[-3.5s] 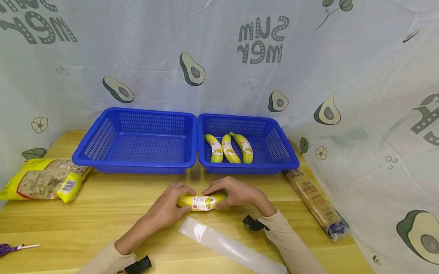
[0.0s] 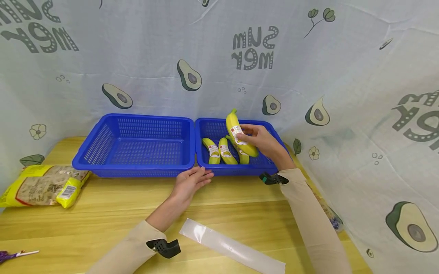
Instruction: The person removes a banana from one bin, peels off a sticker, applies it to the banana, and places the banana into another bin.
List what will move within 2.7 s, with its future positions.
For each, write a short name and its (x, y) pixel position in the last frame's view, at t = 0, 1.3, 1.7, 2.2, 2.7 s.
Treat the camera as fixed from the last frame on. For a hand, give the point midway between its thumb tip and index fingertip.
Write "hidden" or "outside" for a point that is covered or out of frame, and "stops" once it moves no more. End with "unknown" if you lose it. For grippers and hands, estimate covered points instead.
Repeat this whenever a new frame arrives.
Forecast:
yellow banana with sticker: (239, 136) (247, 138) (251, 147) (253, 149) hidden
right hand: (244, 131) (257, 132) (260, 139) (263, 143) unknown

